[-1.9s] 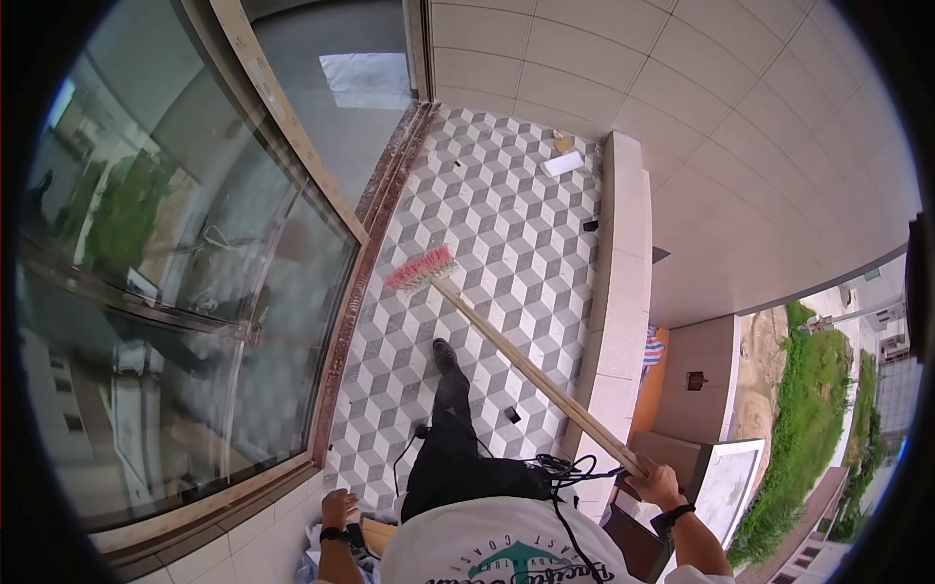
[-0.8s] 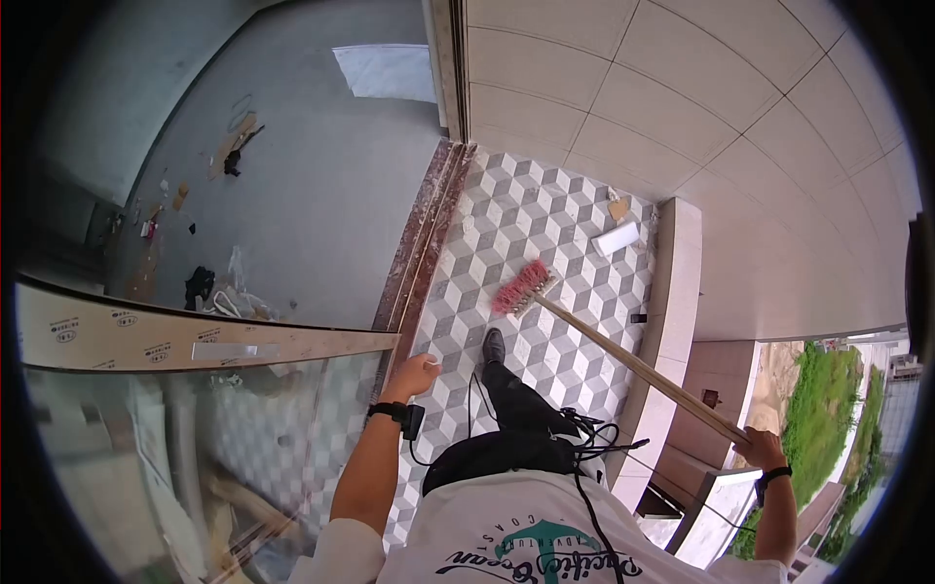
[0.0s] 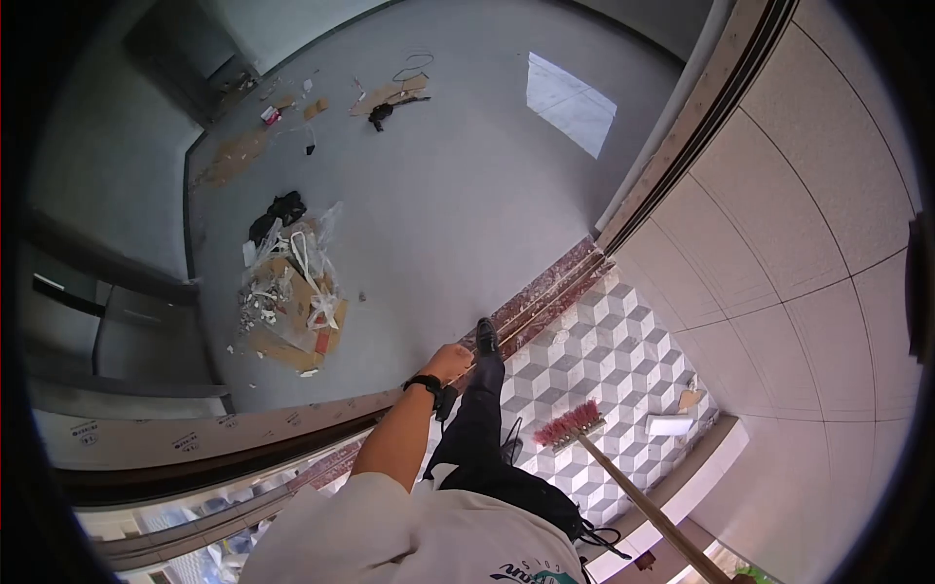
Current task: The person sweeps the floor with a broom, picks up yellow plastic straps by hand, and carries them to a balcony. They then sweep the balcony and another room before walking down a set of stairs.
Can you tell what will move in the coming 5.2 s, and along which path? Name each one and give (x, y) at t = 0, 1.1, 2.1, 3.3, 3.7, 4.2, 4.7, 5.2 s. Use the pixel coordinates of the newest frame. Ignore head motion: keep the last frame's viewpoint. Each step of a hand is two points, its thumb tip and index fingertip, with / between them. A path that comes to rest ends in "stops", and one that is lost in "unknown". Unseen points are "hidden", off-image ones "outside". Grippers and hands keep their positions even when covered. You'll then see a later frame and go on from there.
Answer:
wooden broom with red bristles: (636, 496) (465, 51) (432, 87) outside outside outside outside outside
looped gray cable: (415, 66) (415, 66) (415, 66) (415, 66) (415, 66) (415, 66) outside outside
left hand: (471, 362)/(471, 364) (377, 242)/(384, 247) (339, 165)/(343, 167) (378, 8)/(373, 5) outside outside outside outside
right hand: outside (544, 36)/(553, 28) (508, 51)/(520, 49) outside outside outside outside outside

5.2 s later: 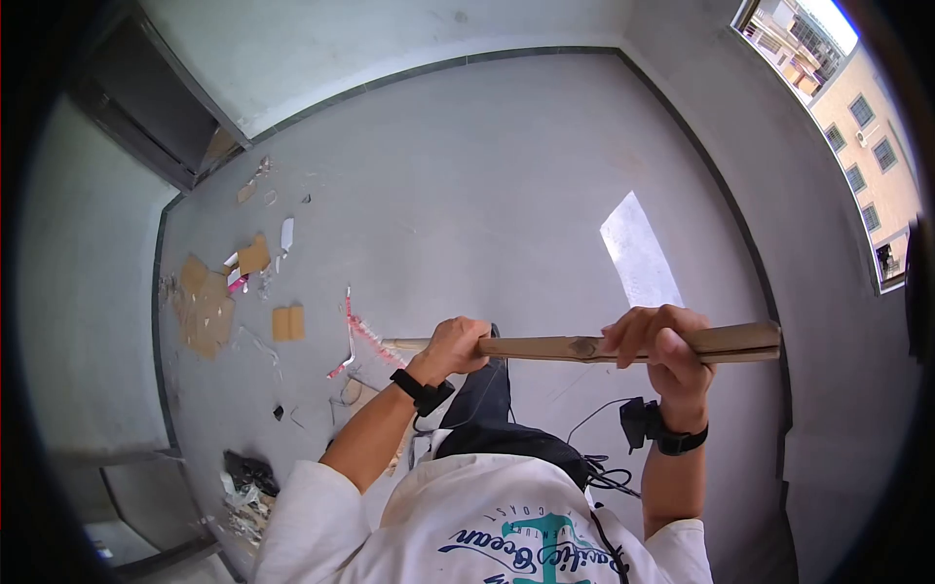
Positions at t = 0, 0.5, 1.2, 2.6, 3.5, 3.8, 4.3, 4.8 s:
wooden broom with red bristles: (526, 347) (477, 144) (452, 91) (426, 2) (375, 50) outside outside (341, 41)
looped gray cable: (348, 391) (312, 417) stops
left hand: (486, 353)/(479, 343) (496, 168)/(490, 168) (462, 128)/(456, 127) (443, 26)/(441, 24) (375, 87)/(373, 85) (403, 21)/(398, 21) (384, 27)/(380, 25) (343, 71)/(342, 70)
right hand: (663, 337)/(641, 361) (453, 108)/(460, 107) (499, 7)/(505, 18) outside outside/(402, 2) outside outside outside/(355, 3)

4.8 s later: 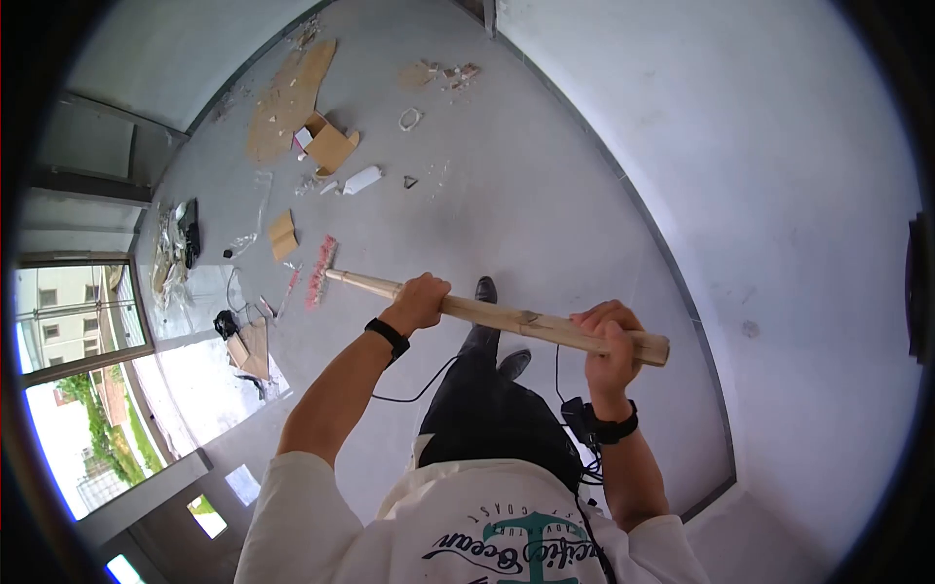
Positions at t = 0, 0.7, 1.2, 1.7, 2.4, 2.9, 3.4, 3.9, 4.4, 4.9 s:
wooden broom with red bristles: (467, 310) (505, 112) (341, 129) (368, 187) (537, 186) (416, 177) (542, 195) (530, 204) (403, 216) (555, 296)
white plastic package: (362, 180) (362, 180) (362, 180) (362, 180) (362, 180) (362, 180) (362, 180) (362, 180) (321, 175) (347, 183)
short dark strap scrap: (409, 181) (409, 181) (275, 135) (331, 209) stops
left hand: (440, 302)/(443, 296) (528, 148)/(528, 138) (350, 173)/(348, 161) (362, 213)/(366, 206) (610, 189)/(609, 185) (423, 194)/(427, 187) (591, 192)/(590, 191) (596, 204)/(592, 196) (468, 298)/(458, 297) (443, 494)/(446, 490)
right hand: (614, 324)/(600, 331) (486, 20)/(492, 22) (327, 40)/(334, 48) (422, 130)/(419, 137) (764, 149)/(752, 159) (534, 147)/(527, 146) (742, 74)/(744, 101) (703, 199)/(725, 203) (516, 210)/(546, 214) (742, 307)/(760, 306)

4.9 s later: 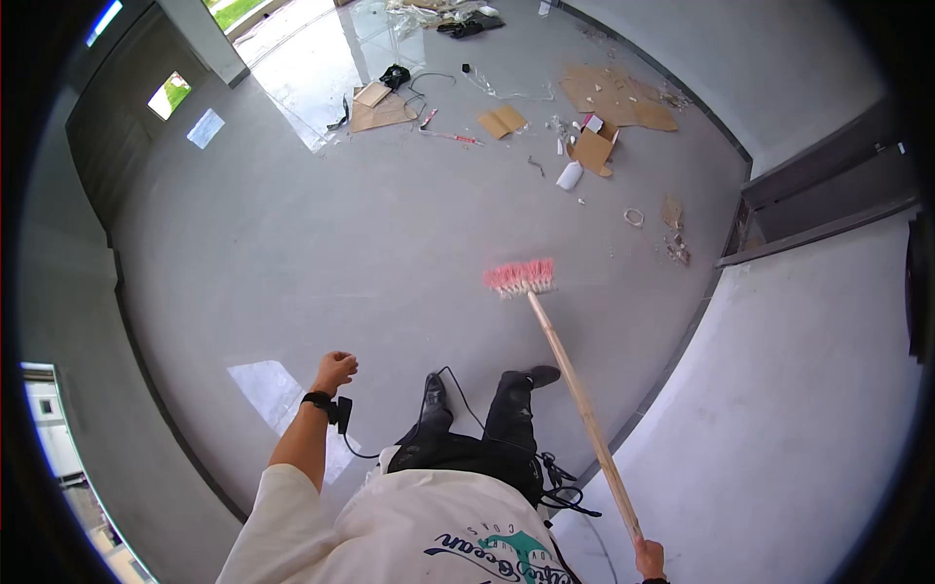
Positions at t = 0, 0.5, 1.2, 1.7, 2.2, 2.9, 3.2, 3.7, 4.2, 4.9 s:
wooden broom with red bristles: (577, 394) (505, 254) (522, 415) (427, 257) (486, 474) (398, 342) (352, 294) (362, 418) (312, 225) (301, 246)
left hand: (354, 358)/(354, 358) (273, 415)/(275, 415) (284, 505)/(287, 506) (222, 448)/(225, 446) (278, 523)/(281, 521) (186, 450)/(189, 450) (161, 429)/(164, 430) (185, 453)/(190, 454) (145, 325)/(148, 324) (142, 359)/(147, 361)
right hand: (638, 536)/(639, 551) (554, 350)/(561, 378) (601, 551)/(607, 563) (484, 333)/(500, 361) outside (431, 444)/(445, 459) (379, 394)/(391, 422) (380, 558)/(389, 578) (321, 328)/(338, 350) (310, 353)/(325, 373)

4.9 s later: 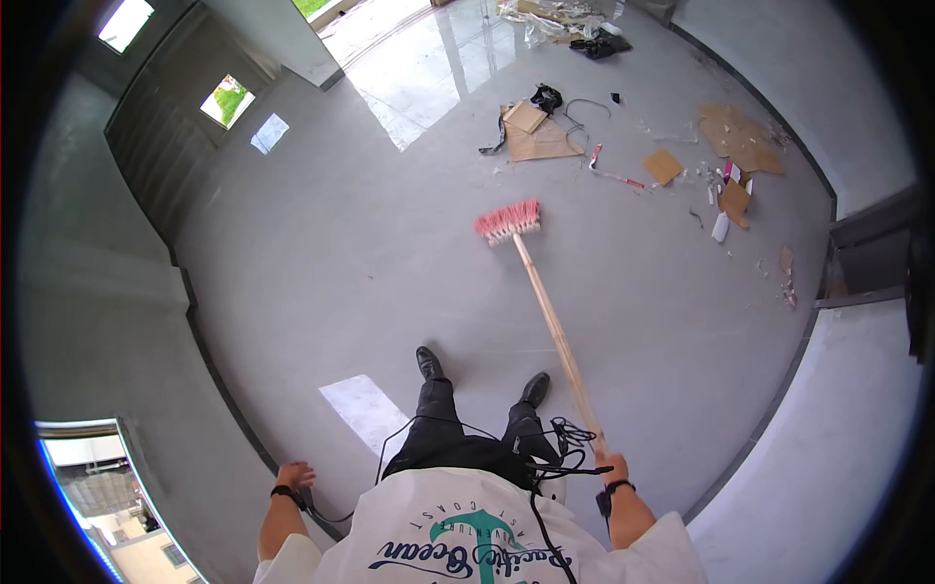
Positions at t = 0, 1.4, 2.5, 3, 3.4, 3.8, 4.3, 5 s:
wooden broom with red bristles: (555, 328) (420, 223) (341, 208) (346, 352) (328, 352) (316, 351) (282, 194) (326, 206)
left hand: (305, 464)/(309, 463) (238, 390)/(242, 389) (193, 287)/(197, 287) (232, 376)/(235, 380) unknown
right hand: (597, 450)/(607, 465) (455, 335)/(463, 369) (357, 294)/(363, 323) (339, 498)/(349, 514) unknown

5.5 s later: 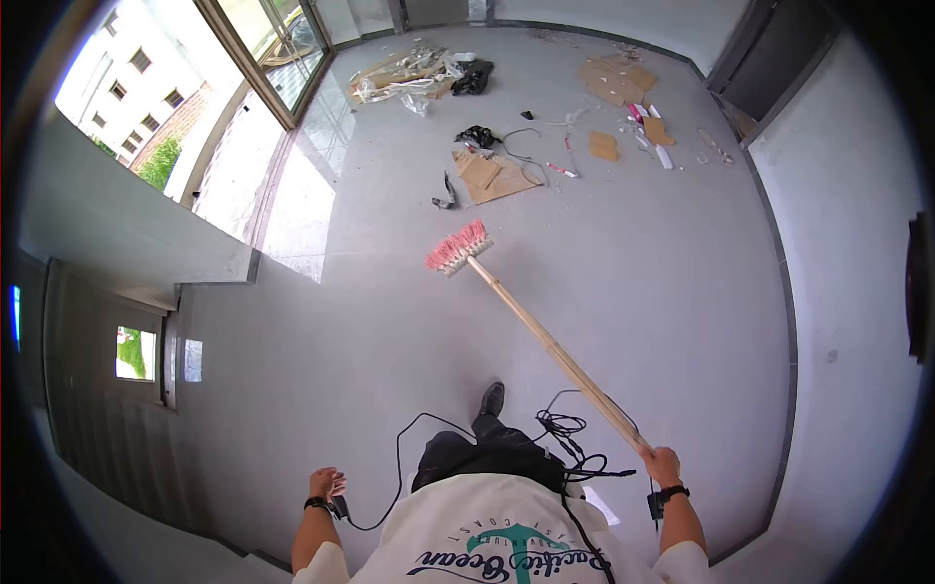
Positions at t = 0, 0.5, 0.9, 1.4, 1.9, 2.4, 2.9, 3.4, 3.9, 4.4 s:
wooden broom with red bristles: (544, 339) (612, 346) (584, 171) (669, 292) (659, 203) (680, 233) (619, 175) (652, 243) (514, 146) (610, 243)
large flat cardboard sheet: (494, 178) (494, 178) (522, 102) (466, 134) stops
small cardboard piece: (481, 171) (481, 171) (511, 98) (453, 132) stops
small crumpled black plastic bag: (476, 137) (476, 137) (519, 77) (463, 109) stops
black plastic strip: (446, 194) (446, 194) (446, 194) (446, 194) (446, 194) (446, 194) (446, 194) (446, 194) (429, 114) (367, 111)
looped gray cable: (526, 155) (526, 155) (558, 93) (508, 106) stops
red and white strip: (565, 164) (565, 164) (565, 164) (565, 164) (626, 113) (549, 131) stops
left hand: (333, 472)/(336, 470) (375, 384)/(377, 385) (413, 307)/(414, 310) (469, 261)/(471, 265) (522, 248)/(518, 252) (553, 325)/(540, 326) (519, 298)/(515, 300) (497, 389)/(496, 392) (471, 366)/(468, 366) (514, 442)/(515, 443)
right hand: (640, 449)/(653, 463) (673, 454)/(681, 472) (640, 227)/(654, 240) (761, 384)/(772, 397) (729, 262)/(739, 276) (774, 291)/(782, 305) (695, 227)/(707, 244) (760, 270)/(774, 279) (597, 171)/(616, 184) (739, 252)/(749, 257)

